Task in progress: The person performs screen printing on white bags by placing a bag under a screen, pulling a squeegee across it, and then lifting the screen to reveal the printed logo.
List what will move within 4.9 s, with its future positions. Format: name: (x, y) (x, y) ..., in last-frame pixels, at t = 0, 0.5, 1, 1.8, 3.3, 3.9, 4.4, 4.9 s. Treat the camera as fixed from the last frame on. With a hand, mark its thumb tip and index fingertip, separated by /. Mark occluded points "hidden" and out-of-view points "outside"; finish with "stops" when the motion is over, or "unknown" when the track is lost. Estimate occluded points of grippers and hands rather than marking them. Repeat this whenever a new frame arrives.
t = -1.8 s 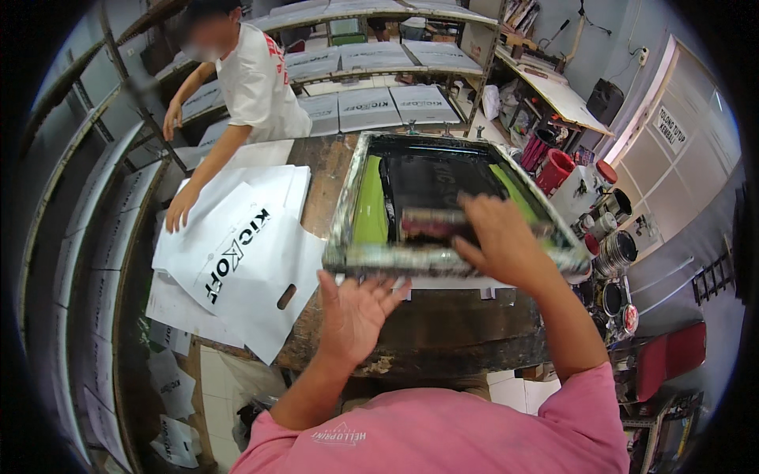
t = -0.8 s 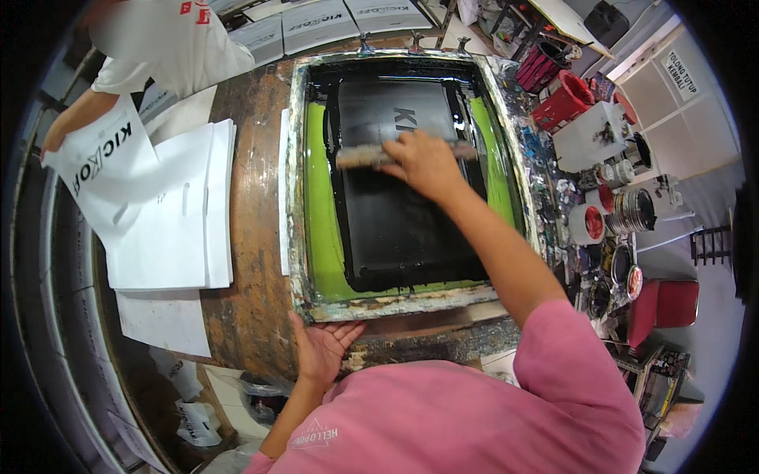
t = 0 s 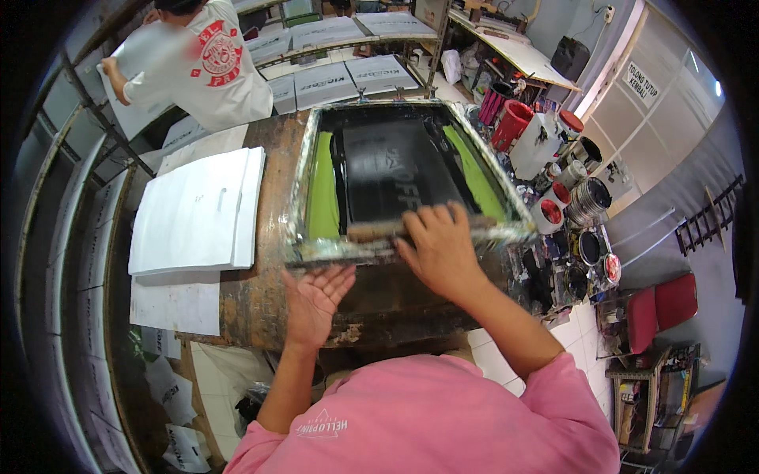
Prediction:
ink-stained screen printing frame: (401, 178) (387, 119) (371, 78) (380, 113) (404, 189) (400, 132) (389, 97) (391, 83)
wooden squeegee: (421, 226) (410, 85) (394, 45) (412, 86) (419, 249) (427, 129) (410, 70) (410, 55)
white bag: hidden (395, 204) (398, 171) (244, 200) (220, 119) (220, 119) hidden hidden
white bag: hidden hidden (384, 188) (384, 188) (384, 188) (384, 188) (393, 182) (385, 168)
left hand: (278, 271)/(327, 259) (365, 273)/(329, 243) (329, 198)/(317, 184) (257, 202)/(245, 180) (304, 291)/(337, 283) (350, 255)/(323, 225) (368, 268)/(332, 241) (285, 218)/(275, 201)
right hand: (396, 244)/(411, 228) (386, 88)/(415, 81) (385, 37)/(420, 49) (394, 84)/(416, 55) (398, 260)/(407, 246) (391, 137)/(418, 124) (386, 72)/(419, 66) (386, 51)/(417, 48)

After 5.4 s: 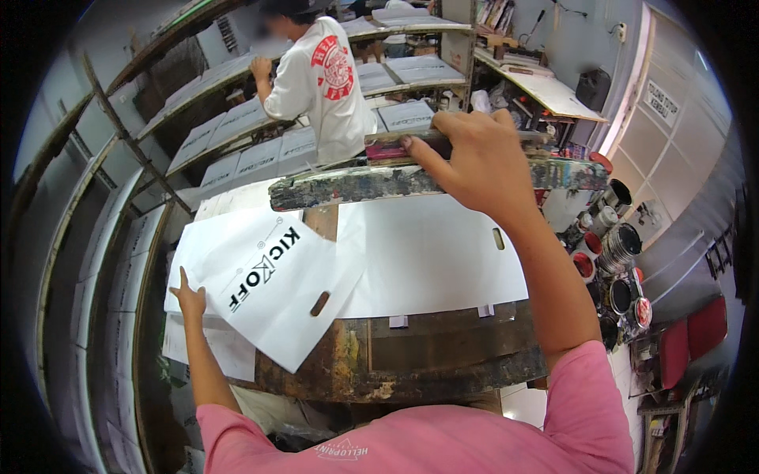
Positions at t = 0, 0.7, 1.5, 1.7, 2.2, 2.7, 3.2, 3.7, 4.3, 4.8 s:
ink-stained screen printing frame: (427, 175) (436, 250) (439, 257) (442, 255) (444, 240) (437, 195) (433, 170) (428, 179) (436, 239) (439, 255)
wooden squeegee: (453, 146) (441, 228) (438, 259) (448, 312) (456, 283) (453, 167) (452, 139) (446, 148) (458, 275) (444, 306)
white bag: (270, 275) (295, 158) (295, 158) (295, 158) (295, 158) hidden hidden hidden hidden hidden
white bag: (429, 258) hidden hidden hidden hidden (438, 269) (443, 239) (331, 283) (280, 266) (280, 266)
left hand: (196, 288)/(178, 271) (336, 340)/(370, 339) (337, 343)/(366, 344) (337, 339)/(367, 338) (306, 326)/(349, 311) (397, 328)/(363, 300) (372, 258)/(364, 244) (238, 288)/(224, 268) (318, 322)/(362, 293) (337, 346)/(375, 350)
right hand: (412, 148)/(444, 139) (436, 238)/(429, 224) (420, 275)/(424, 260) (428, 325)/(433, 308) (429, 297)/(443, 279) (421, 169)/(445, 160) (420, 141)/(444, 137) (416, 151)/(439, 146) (432, 287)/(444, 248) (428, 322)/(430, 302)

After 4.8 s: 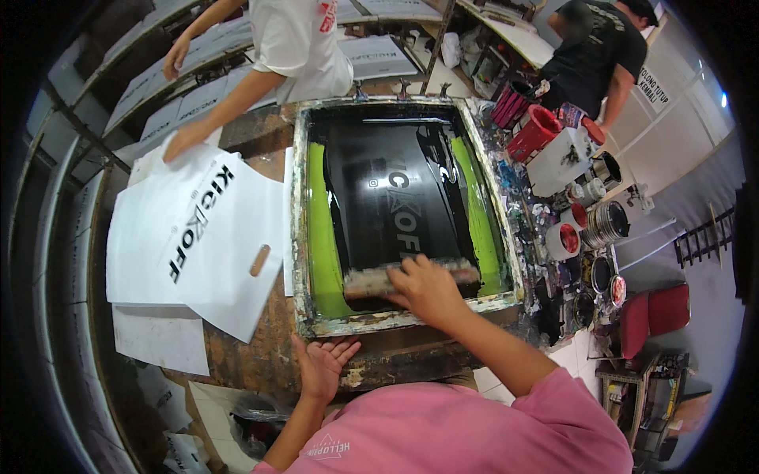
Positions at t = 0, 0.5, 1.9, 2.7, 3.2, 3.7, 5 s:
ink-stained screen printing frame: (401, 213) (396, 212) (431, 133) (412, 107) (441, 127) (404, 209) (405, 212)
wooden squeegee: (410, 277) (381, 142) (475, 91) (465, 58) (482, 86) (414, 219) (416, 279)
white bag: hidden hidden (400, 223) (311, 221) (203, 231) (205, 242) (205, 242)
left hand: (289, 334)/(331, 327) (282, 340)/(330, 331) (371, 311)/(322, 276) (205, 258)/(190, 231) (164, 230)/(145, 210) (282, 326)/(323, 312) (290, 319)/(322, 306)
right hand: (392, 297)/(394, 273) (358, 155)/(370, 143) (404, 82)/(455, 86) (408, 42)/(457, 57) (413, 78)/(453, 54) (405, 228)/(397, 208) (395, 295)/(407, 276)

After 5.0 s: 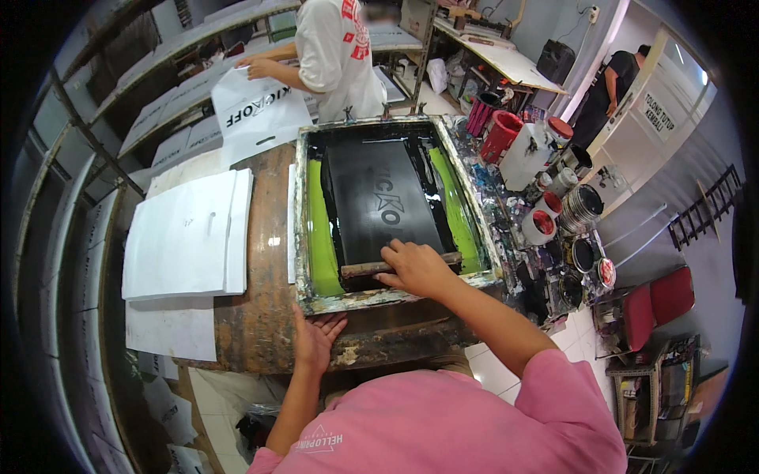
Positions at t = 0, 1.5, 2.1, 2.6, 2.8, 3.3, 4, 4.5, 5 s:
ink-stained screen printing frame: (389, 211) (372, 96) (381, 118) (392, 195) (390, 208) (384, 218) (390, 205) (380, 169) (366, 117)
wooden squeegee: (401, 264) (381, 67) (397, 88) (412, 254) (403, 282) (383, 193) (408, 269) (408, 153) (385, 79)
white bag: hidden (361, 203) (229, 247) (229, 242) (229, 242) (229, 242) (229, 242) (229, 242) hidden
left hand: (293, 304)/(321, 299) (267, 240)/(255, 223) (149, 241)/(139, 230) (269, 295)/(309, 282) (287, 307)/(324, 303) (291, 324)/(315, 325) (295, 320)/(321, 307) (292, 283)/(301, 230) (361, 288)/(321, 264)
right hand: (383, 279)/(393, 263) (362, 61)/(383, 54) (359, 89)/(387, 86) (387, 268)/(390, 240) (385, 299)/(388, 279) (366, 205)/(370, 190) (383, 280)/(393, 266) (370, 165)/(397, 153) (355, 80)/(391, 76)

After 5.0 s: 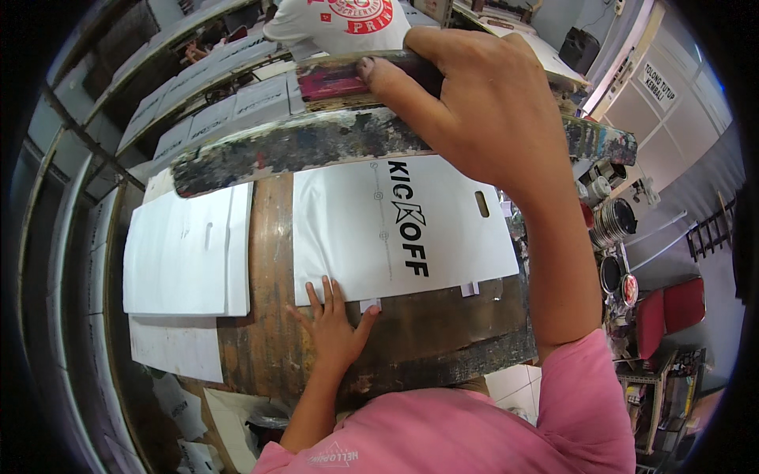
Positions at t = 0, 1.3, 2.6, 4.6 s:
ink-stained screen printing frame: (391, 133) (421, 179) (402, 232) (358, 90)
wooden squeegee: (421, 76) (453, 151) (393, 168) (385, 34)
white bag: (403, 231) (208, 290) (208, 290) hidden
white bag: hidden (412, 271) hidden (379, 214)
left hand: (376, 309)/(332, 280) (255, 295)/(254, 232) (297, 349)/(324, 348) (277, 261)/(261, 241)
right hand: (376, 77)/(428, 70) (395, 153)/(432, 85) (372, 179)/(380, 165) (361, 10)/(410, 45)

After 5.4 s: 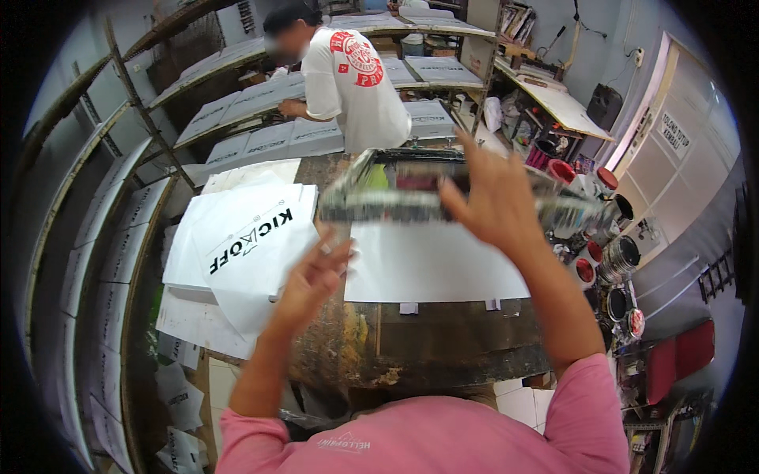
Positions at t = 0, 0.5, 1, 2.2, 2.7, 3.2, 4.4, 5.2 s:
ink-stained screen printing frame: (451, 192) (443, 243) (438, 248) (463, 189) (474, 156) (458, 153) (443, 239) (444, 245)
wooden squeegee: (472, 180) (442, 316) (430, 200) (476, 180) (475, 125) (479, 123) (443, 219) (445, 272)
white bag: (433, 261) hidden hidden (432, 263) (439, 248) (395, 244) (279, 232) (279, 232)
left hand: (316, 262)/(322, 233) (331, 325)/(366, 331) (331, 336)/(358, 346) (399, 317)/(367, 288) (403, 296)/(378, 272) (306, 267)/(291, 247) (341, 326)/(368, 330) (340, 329)/(365, 332)
right hand: (443, 192)/(463, 152) (425, 327)/(428, 305) (412, 209)/(420, 199) (439, 176)/(464, 169) (440, 118)/(464, 120) (442, 121)/(470, 125) (434, 229)/(429, 214) (428, 286)/(432, 268)

